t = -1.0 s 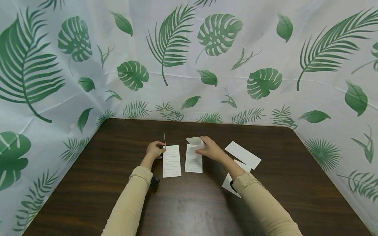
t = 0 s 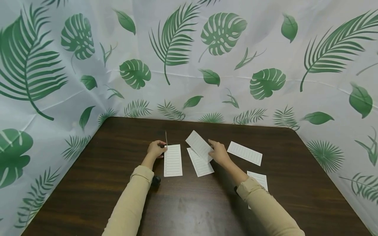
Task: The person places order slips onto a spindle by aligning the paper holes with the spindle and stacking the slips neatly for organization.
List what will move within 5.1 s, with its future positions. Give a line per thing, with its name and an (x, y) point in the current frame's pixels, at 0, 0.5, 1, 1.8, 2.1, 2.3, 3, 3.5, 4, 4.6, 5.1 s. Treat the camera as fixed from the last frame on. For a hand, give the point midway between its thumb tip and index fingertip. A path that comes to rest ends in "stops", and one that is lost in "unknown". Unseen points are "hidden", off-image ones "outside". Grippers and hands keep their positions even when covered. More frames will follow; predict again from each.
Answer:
white lined order slip: (200, 146) (202, 143) (202, 143) (199, 144) (199, 143) (197, 144) (189, 153) (185, 154) (179, 148) (174, 143) (173, 140)
left hand: (173, 146) (173, 146) (173, 146) (171, 146) (170, 145) (172, 148) (184, 147) (182, 146) (177, 138) (172, 131) (171, 127)
right hand: (215, 145) (217, 150) (216, 149) (212, 149) (212, 149) (210, 150) (203, 161) (201, 166) (194, 162) (188, 156) (186, 153)

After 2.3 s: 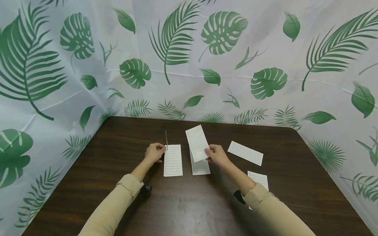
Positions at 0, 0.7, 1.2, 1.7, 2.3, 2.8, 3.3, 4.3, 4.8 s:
white lined order slip: (197, 144) (189, 153) (185, 154) (179, 148) (174, 143) (173, 140) (173, 141) (173, 140) (173, 144)
left hand: (172, 148) (184, 147) (182, 146) (177, 138) (172, 131) (172, 127) (172, 128) (172, 127) (172, 131)
right hand: (211, 150) (203, 161) (201, 166) (194, 162) (188, 156) (186, 153) (185, 153) (186, 154) (187, 158)

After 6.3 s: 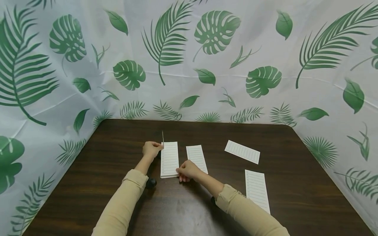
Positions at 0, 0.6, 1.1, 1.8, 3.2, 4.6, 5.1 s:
white lined order slip: (197, 159) (197, 159) (197, 159) (197, 159) (196, 162) (198, 153) (200, 145)
right hand: (183, 174) (184, 175) (186, 177) (190, 173) (208, 157) (209, 152) (207, 152)

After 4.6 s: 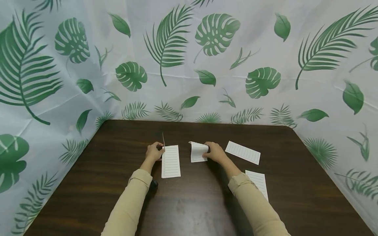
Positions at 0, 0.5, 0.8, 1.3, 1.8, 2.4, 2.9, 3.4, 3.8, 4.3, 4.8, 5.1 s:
white lined order slip: (198, 152) (200, 145) (202, 148) (203, 148) (200, 147) (200, 145) (196, 146) (192, 147) (186, 150) (181, 152) (180, 148) (175, 146)
left hand: (171, 148) (171, 148) (170, 148) (170, 147) (168, 145) (167, 145) (163, 146) (175, 146) (183, 141) (181, 141) (179, 134) (174, 134)
right hand: (209, 152) (208, 152) (213, 155) (217, 156) (214, 154) (214, 153) (211, 155) (207, 157) (201, 160) (197, 165) (195, 163) (190, 160)

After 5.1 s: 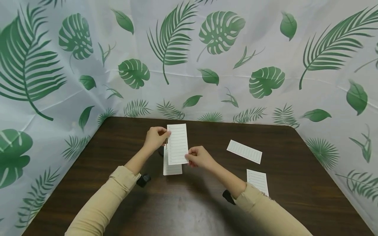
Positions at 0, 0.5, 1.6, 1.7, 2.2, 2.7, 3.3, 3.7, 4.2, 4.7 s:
white lined order slip: (178, 144) (172, 141) (172, 141) (172, 140) (172, 140) (172, 139) (172, 139) (172, 139) (172, 143) (172, 147)
left hand: (177, 133) (171, 128) (171, 129) (171, 128) (172, 127) (172, 126) (172, 127) (172, 127) (172, 131) (172, 135)
right hand: (192, 158) (186, 154) (186, 152) (185, 152) (185, 152) (186, 151) (186, 151) (186, 151) (186, 156) (186, 160)

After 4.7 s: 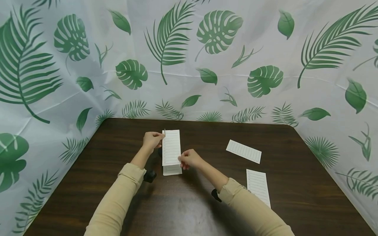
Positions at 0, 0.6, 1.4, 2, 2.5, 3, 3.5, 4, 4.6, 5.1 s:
white lined order slip: (171, 147) (171, 153) (172, 158) (172, 160) stops
left hand: (171, 135) (171, 142) (171, 146) stops
right hand: (185, 161) (186, 166) (188, 171) (187, 173) (187, 174) (188, 173) (196, 174) (210, 174) (233, 168) (253, 174)

